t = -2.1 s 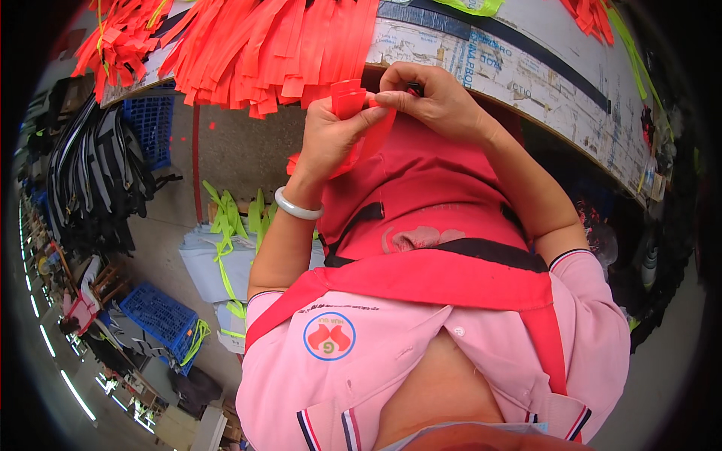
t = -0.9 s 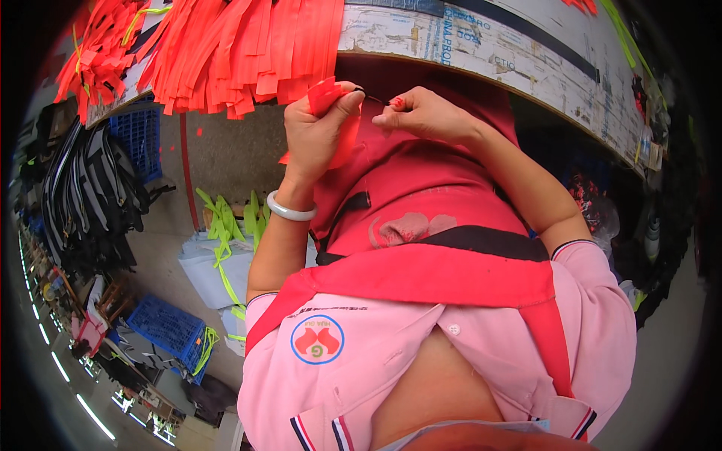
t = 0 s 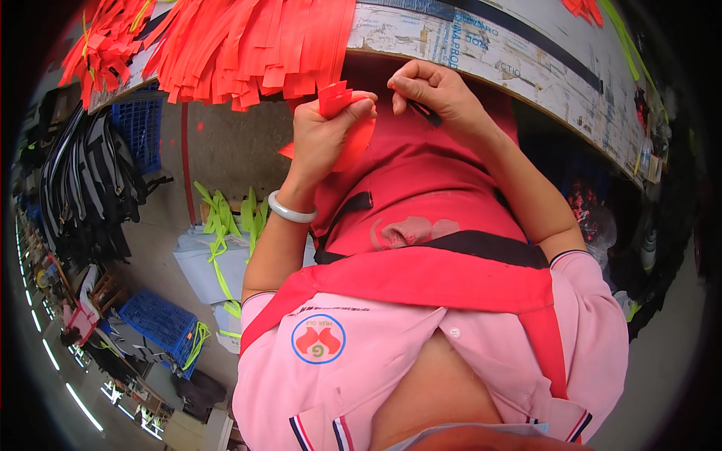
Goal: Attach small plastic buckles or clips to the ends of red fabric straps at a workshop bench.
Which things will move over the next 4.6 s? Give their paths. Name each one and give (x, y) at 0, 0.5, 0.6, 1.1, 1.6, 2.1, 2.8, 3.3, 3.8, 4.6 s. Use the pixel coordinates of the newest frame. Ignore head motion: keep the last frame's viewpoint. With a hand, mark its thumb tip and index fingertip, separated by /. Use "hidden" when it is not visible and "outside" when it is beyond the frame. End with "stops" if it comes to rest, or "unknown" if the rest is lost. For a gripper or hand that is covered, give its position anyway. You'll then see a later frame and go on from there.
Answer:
bunch of red fabric straps: (335, 101) (345, 104) (346, 103) (341, 101) (346, 102) (329, 97) (324, 94) stops
small clip with black pull tab: (423, 110) (401, 120) (401, 120) (391, 120) (399, 120) (379, 121) (370, 125) stops
right hand: (400, 78)/(387, 83) (382, 88)/(374, 93) (382, 88)/(374, 92) (382, 89)/(374, 92) (380, 89)/(375, 89) (384, 91)/(383, 102) (383, 104)/(381, 105) (380, 108)/(385, 109) (378, 102)/(377, 105) (375, 100)/(374, 100)

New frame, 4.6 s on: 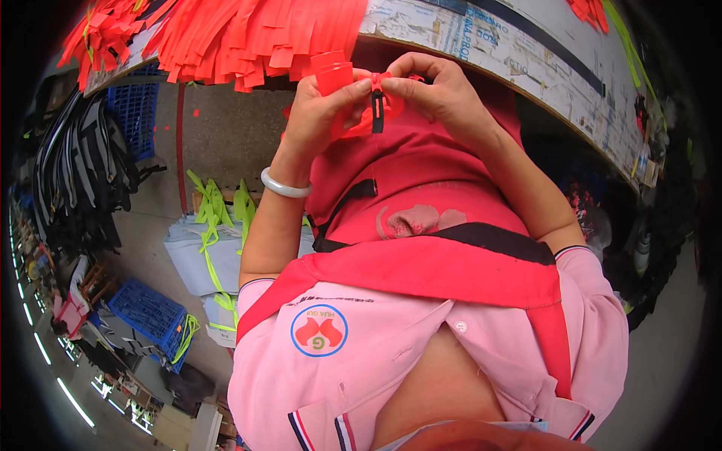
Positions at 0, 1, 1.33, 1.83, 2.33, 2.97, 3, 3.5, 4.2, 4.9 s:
bunch of red fabric straps: (333, 76) (344, 79) (354, 85) (357, 89) (366, 78) (422, 114) (424, 113) (424, 115) (432, 107) (410, 71)
small clip with black pull tab: (378, 109) (367, 106) (370, 111) (374, 118) (385, 112) (424, 85) (426, 85) (418, 81) (426, 76) (454, 103)
left hand: (367, 82)/(374, 80) (372, 84)/(378, 84) (375, 88)/(382, 88) (378, 87)/(386, 84) (394, 89)/(398, 84) (426, 74)/(436, 74) (425, 75)/(435, 75) (423, 66)/(434, 70) (430, 64)/(438, 64) (441, 81)/(448, 79)
right hand: (390, 84)/(387, 85) (390, 84)/(388, 81) (390, 85)/(389, 80) (385, 96)/(387, 81) (404, 90)/(405, 85) (441, 57)/(448, 62) (439, 58)/(447, 62) (440, 58)/(444, 62) (444, 53)/(448, 54) (460, 80)/(458, 78)

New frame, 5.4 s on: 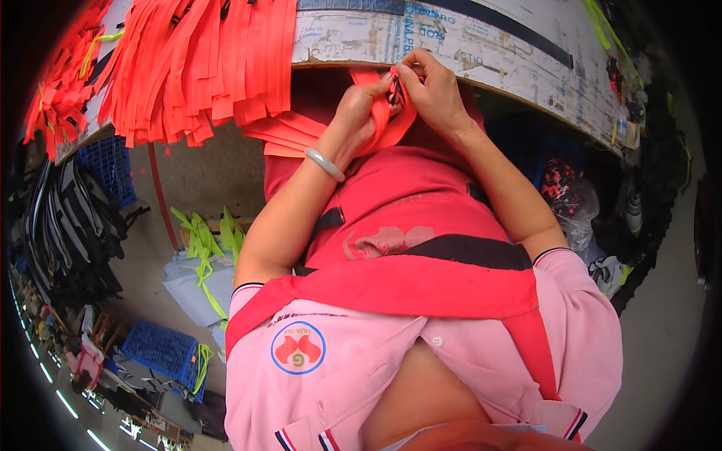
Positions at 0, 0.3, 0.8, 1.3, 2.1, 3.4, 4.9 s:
bunch of red fabric straps: (386, 122) (389, 124) (349, 84) (344, 115) (337, 109) (349, 81) (288, 113)
small clip with black pull tab: (394, 92) (387, 90) (381, 107) (395, 129) (385, 133) (380, 100) hidden
left hand: (386, 75)/(398, 77) (386, 76)/(398, 78) (382, 83)/(386, 77) (382, 112)/(390, 102) (380, 110)/(386, 99) (382, 77)/(389, 76) (327, 113)/(334, 113)
right hand: (401, 69)/(404, 71) (395, 66)/(397, 70) (404, 82)/(401, 82) (405, 112)/(404, 104) (400, 108)/(399, 103) (406, 69)/(406, 79) (283, 53)/(281, 50)

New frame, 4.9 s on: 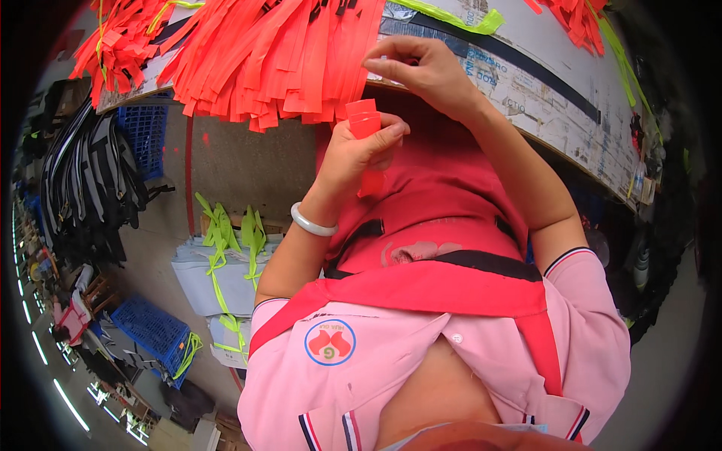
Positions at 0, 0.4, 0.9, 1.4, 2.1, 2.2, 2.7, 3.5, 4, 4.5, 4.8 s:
bunch of red fabric straps: (363, 121) (383, 125) (363, 113) (410, 149) (400, 126) (400, 125) (395, 120) (403, 123) (393, 119) (378, 123) (359, 117)
small clip with black pull tab: hidden hidden hidden hidden (448, 109) (449, 111) (444, 112) (435, 114) (430, 108) (417, 118) (410, 121)
left hand: (399, 129)/(403, 131) (414, 141)/(413, 139) (399, 119)/(400, 112) (432, 139)/(431, 134) (429, 133)/(428, 133) (428, 134)/(427, 134) (423, 126)/(424, 119) (430, 126)/(427, 117) (423, 120)/(425, 117) (411, 124)/(413, 112) (396, 116)/(400, 114)
right hand: (372, 66)/(368, 63) (399, 131)/(402, 128) (412, 114)/(409, 114) (404, 131)/(409, 137) (448, 63)/(436, 74) (447, 68)/(436, 78) (445, 70)/(431, 77) (437, 78)/(421, 79) (434, 86)/(416, 82) (429, 109)/(412, 121) (430, 122)/(419, 123)

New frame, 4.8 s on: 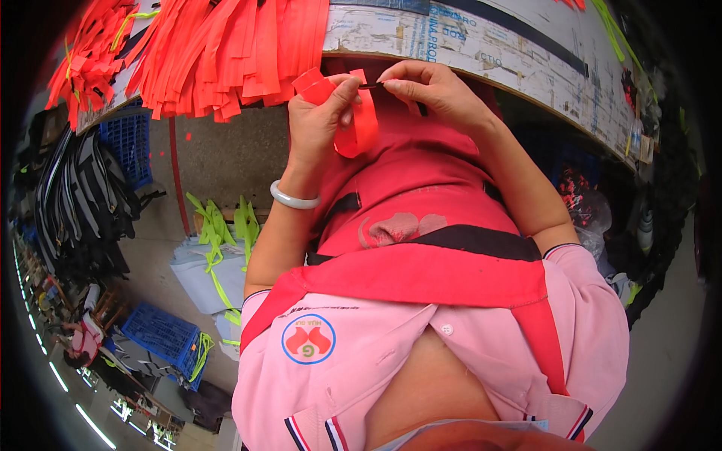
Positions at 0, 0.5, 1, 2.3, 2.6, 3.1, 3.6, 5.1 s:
bunch of red fabric straps: (317, 90) (334, 97) (345, 91) (340, 94) (326, 96) (320, 94) (318, 97) (311, 97)
small clip with black pull tab: (371, 86) (385, 82) (396, 83) (395, 100) (383, 116) (371, 114) (370, 122) (361, 123)
left hand: (354, 82)/(360, 81) (371, 92)/(374, 88) (376, 84)/(384, 77) (380, 96)/(387, 89) (363, 99)/(373, 95) (357, 93)/(369, 92) (355, 100)/(366, 98) (348, 99)/(359, 99)
right hand: (392, 84)/(382, 87) (398, 66)/(383, 64) (401, 63)/(392, 64) (388, 82)/(385, 86) (388, 87)/(376, 80) (384, 92)/(382, 94) (383, 106)/(385, 108) (376, 113)/(377, 117)

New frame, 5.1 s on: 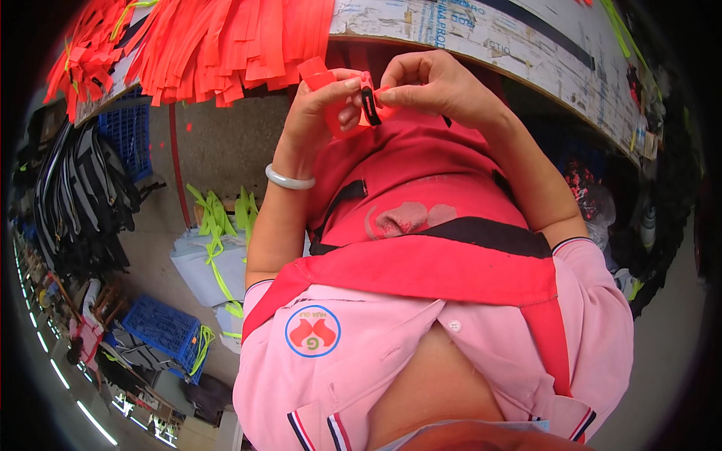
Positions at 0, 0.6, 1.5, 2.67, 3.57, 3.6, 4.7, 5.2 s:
bunch of red fabric straps: (318, 78) (324, 84) (309, 82) (328, 93) (357, 103) (357, 104) (350, 105) (331, 102)
small clip with black pull tab: (369, 105) (372, 115) (358, 105) (384, 105) (392, 118) (391, 118) (385, 118) (377, 110)
left hand: (356, 81)/(367, 81) (362, 91)/(369, 93) (342, 84)/(354, 86) (368, 97)/(373, 93) (382, 111)/(387, 104) (382, 113)/(387, 107) (382, 103)/(388, 98) (369, 99)/(377, 86)
right hand: (386, 95)/(386, 100) (385, 95)/(386, 99) (385, 109)/(388, 109) (381, 88)/(378, 84) (383, 110)/(382, 96) (384, 110)/(383, 97) (386, 109)/(387, 97) (388, 90)/(388, 89)

